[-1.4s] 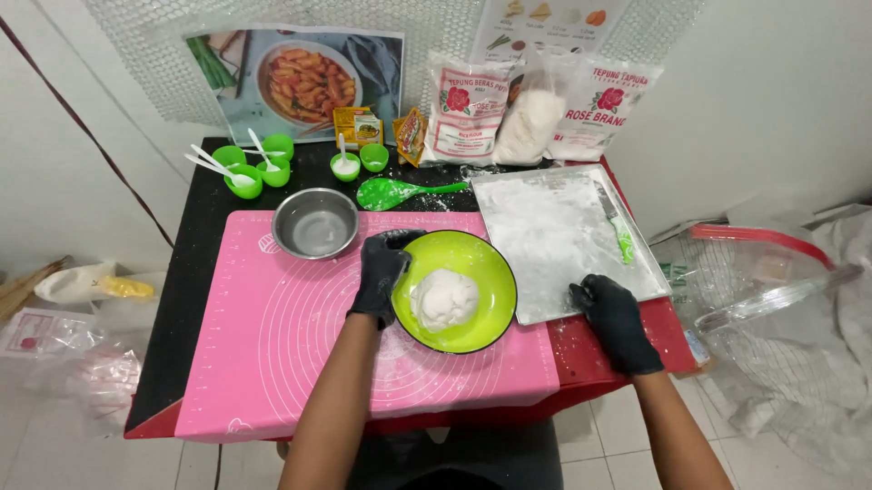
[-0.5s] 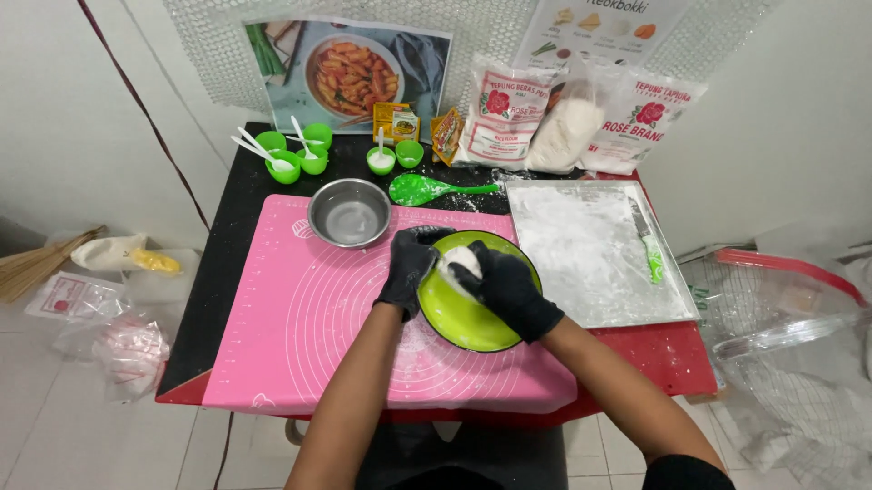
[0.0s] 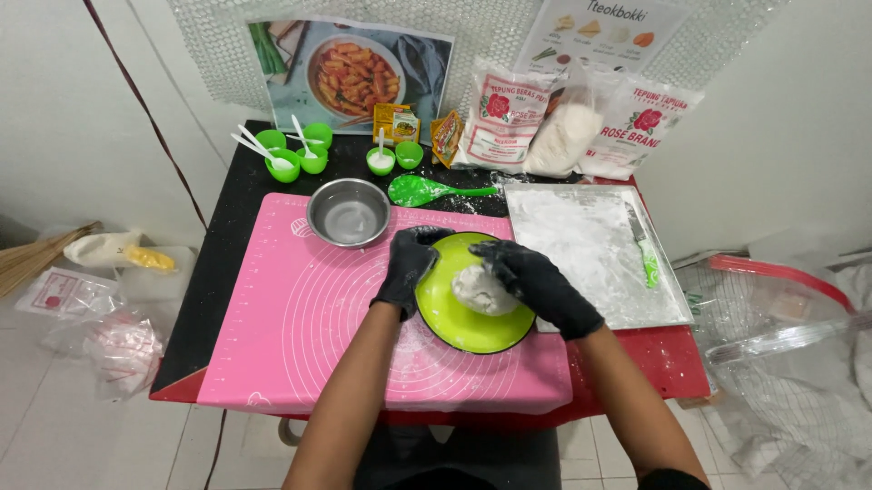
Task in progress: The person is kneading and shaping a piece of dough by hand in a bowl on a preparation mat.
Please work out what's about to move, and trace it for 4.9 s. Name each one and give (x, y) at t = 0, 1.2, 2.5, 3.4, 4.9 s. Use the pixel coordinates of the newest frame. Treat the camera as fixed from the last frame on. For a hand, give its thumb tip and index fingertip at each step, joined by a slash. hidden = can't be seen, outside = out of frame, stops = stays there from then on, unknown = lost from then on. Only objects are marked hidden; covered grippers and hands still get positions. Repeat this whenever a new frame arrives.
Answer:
white dough ball: (482, 289) (476, 288) hidden (460, 281) (476, 287)
left hand: (444, 258)/(458, 234) (488, 325)/(491, 263) (495, 272)/(478, 249) (444, 203)/(456, 230) (485, 236)/(484, 251)
right hand: (485, 265)/(472, 249) (499, 259)/(498, 250) (344, 216)/(355, 212) (457, 285)/(454, 272) (478, 266)/(487, 261)

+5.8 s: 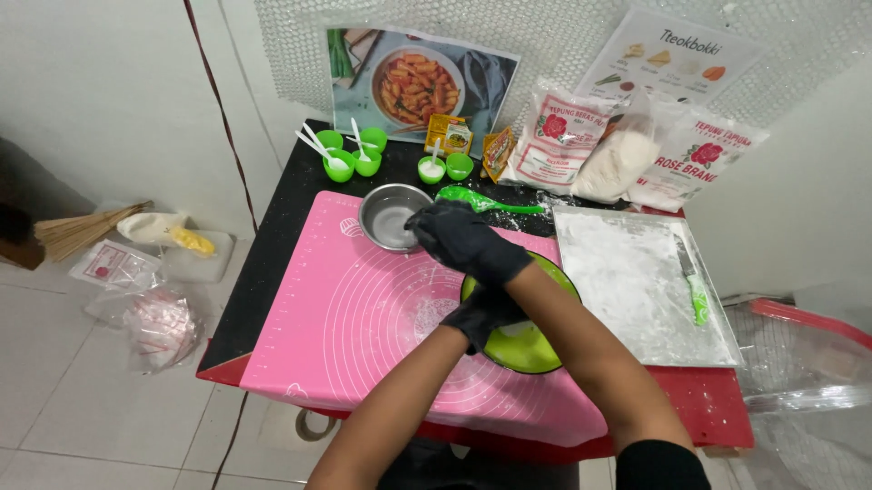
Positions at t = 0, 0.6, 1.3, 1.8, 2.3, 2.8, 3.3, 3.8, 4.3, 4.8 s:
white dough ball: (512, 321) (515, 308) (521, 296) (521, 299) (515, 291) (539, 299) (531, 299) (529, 298) (550, 289) (508, 299)
left hand: (542, 302)/(529, 283) (516, 252)/(509, 246) (535, 241)/(537, 268) (529, 235)/(534, 263) (518, 222)/(528, 241) (541, 253)/(535, 265) (530, 255)/(521, 271) (529, 246)/(514, 269) (529, 251)/(513, 273) (505, 244)/(508, 229)
right hand: (408, 236)/(410, 231) (421, 172)/(409, 180) (516, 321)/(511, 313) (519, 329)/(534, 312) (493, 304)/(508, 269) (521, 292)/(527, 268) (536, 321)/(554, 261) (508, 307)/(520, 271) (539, 281)/(550, 254) (492, 332)/(503, 263)

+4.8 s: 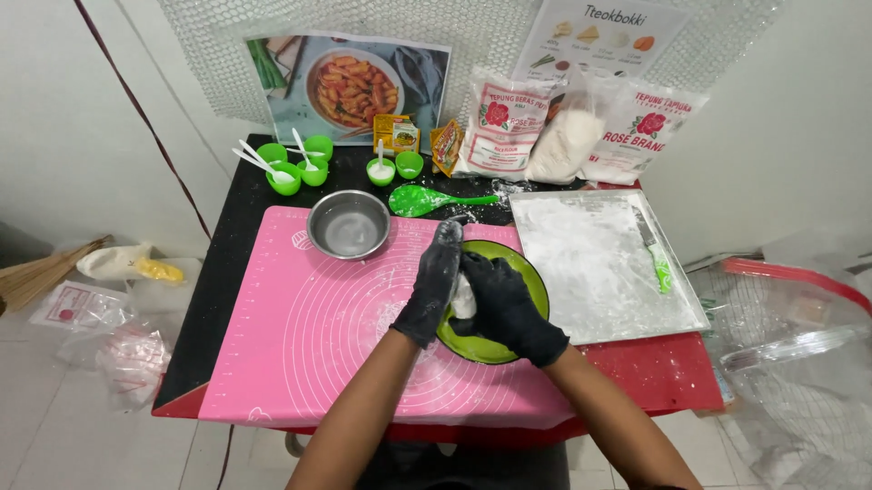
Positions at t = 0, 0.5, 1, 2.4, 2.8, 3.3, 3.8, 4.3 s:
white dough ball: (466, 295) (502, 269) (513, 290) (468, 287) (488, 313) (481, 287) (486, 318) (486, 287)
left hand: (458, 241)/(459, 226) (474, 230)/(476, 220) (471, 247)/(484, 226) (467, 264)/(476, 242) (471, 262)/(479, 244) (474, 252)/(477, 238) (470, 251)/(474, 238) (465, 253)/(472, 242)
right hand: (453, 330)/(456, 260) (483, 271)/(501, 235) (497, 289)/(509, 248) (460, 269)/(463, 263) (470, 339)/(467, 319) (472, 265)/(478, 257) (446, 342)/(445, 332) (484, 270)/(481, 257)

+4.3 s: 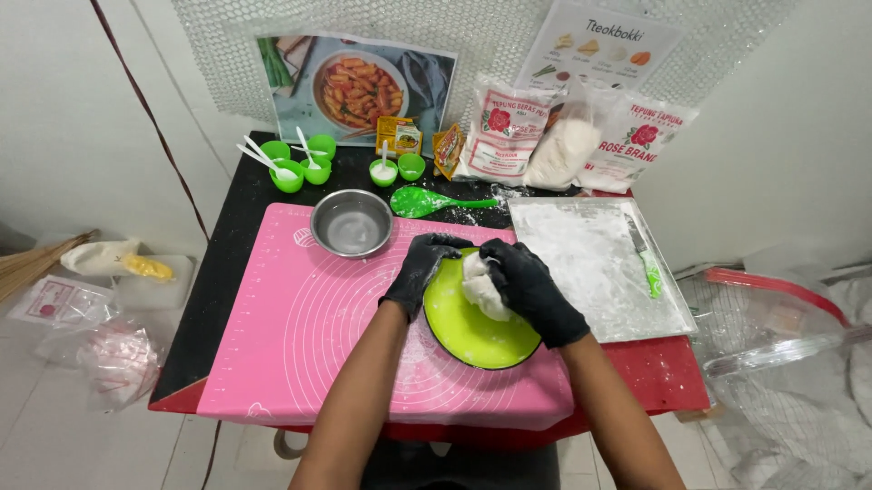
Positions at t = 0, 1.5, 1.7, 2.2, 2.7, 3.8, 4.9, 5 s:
white dough ball: (485, 286) (498, 317) (496, 297) (490, 283) (478, 267) (453, 288) (478, 333) (489, 332)
left hand: (465, 252)/(471, 242) (466, 253)/(473, 238) (467, 252)/(475, 238) (467, 248)/(471, 235) (455, 209)/(475, 235) (475, 238)/(475, 238) (466, 255)/(472, 238) (465, 255)/(471, 239)
right hand: (483, 270)/(480, 257) (513, 306)/(502, 309) (508, 263)/(499, 268) (508, 265)/(518, 246) (481, 275)/(493, 239) (459, 314)/(459, 295) (488, 352)/(475, 303) (502, 353)/(492, 299)

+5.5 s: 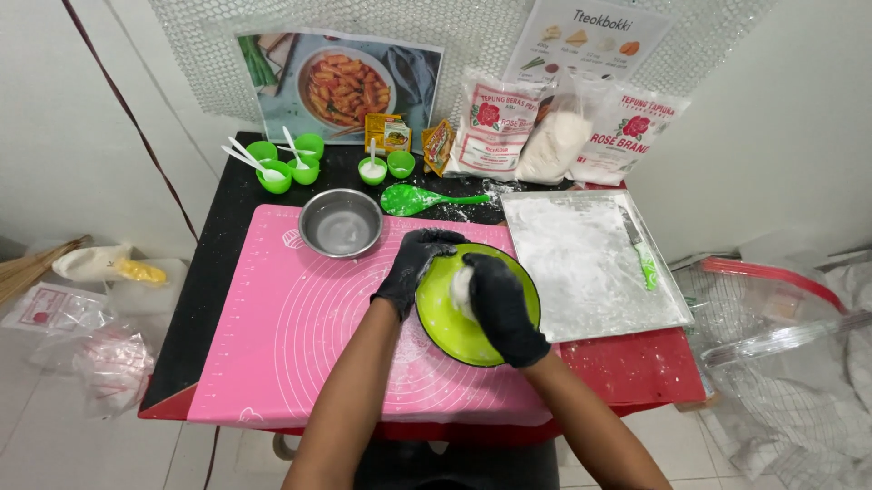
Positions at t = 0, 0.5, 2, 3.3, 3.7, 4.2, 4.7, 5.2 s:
white dough ball: (467, 291) (489, 295) (495, 307) (443, 318) (462, 285) (449, 328) (486, 300) (449, 303)
right hand: (470, 272)/(462, 261) (503, 270)/(503, 270) (499, 302)/(507, 285) (436, 345)/(434, 330) (466, 260)/(469, 259) (445, 346)/(460, 339) (504, 268)/(508, 253) (434, 279)/(437, 269)

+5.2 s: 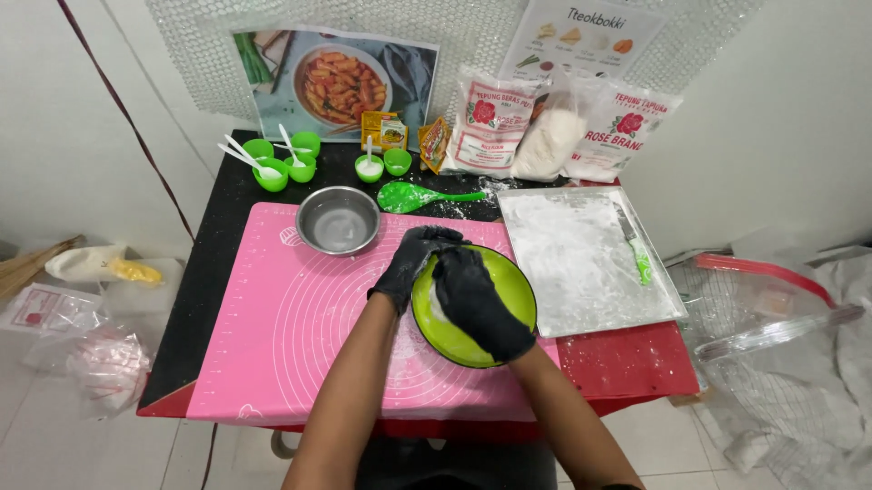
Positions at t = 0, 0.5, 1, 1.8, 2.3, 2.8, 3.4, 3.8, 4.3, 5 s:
white dough ball: (447, 299) (475, 319) (470, 298) (474, 316) (476, 328) (475, 344) (456, 303) (481, 310) (455, 328) (445, 320)
right hand: (433, 276)/(435, 266) (497, 325)/(468, 290) (452, 261)/(472, 222) (442, 299)/(438, 286) (461, 296)/(471, 297) (471, 376)/(452, 327) (441, 311)/(447, 270) (474, 290)/(494, 269) (440, 349)/(442, 292) (418, 348)/(430, 282)

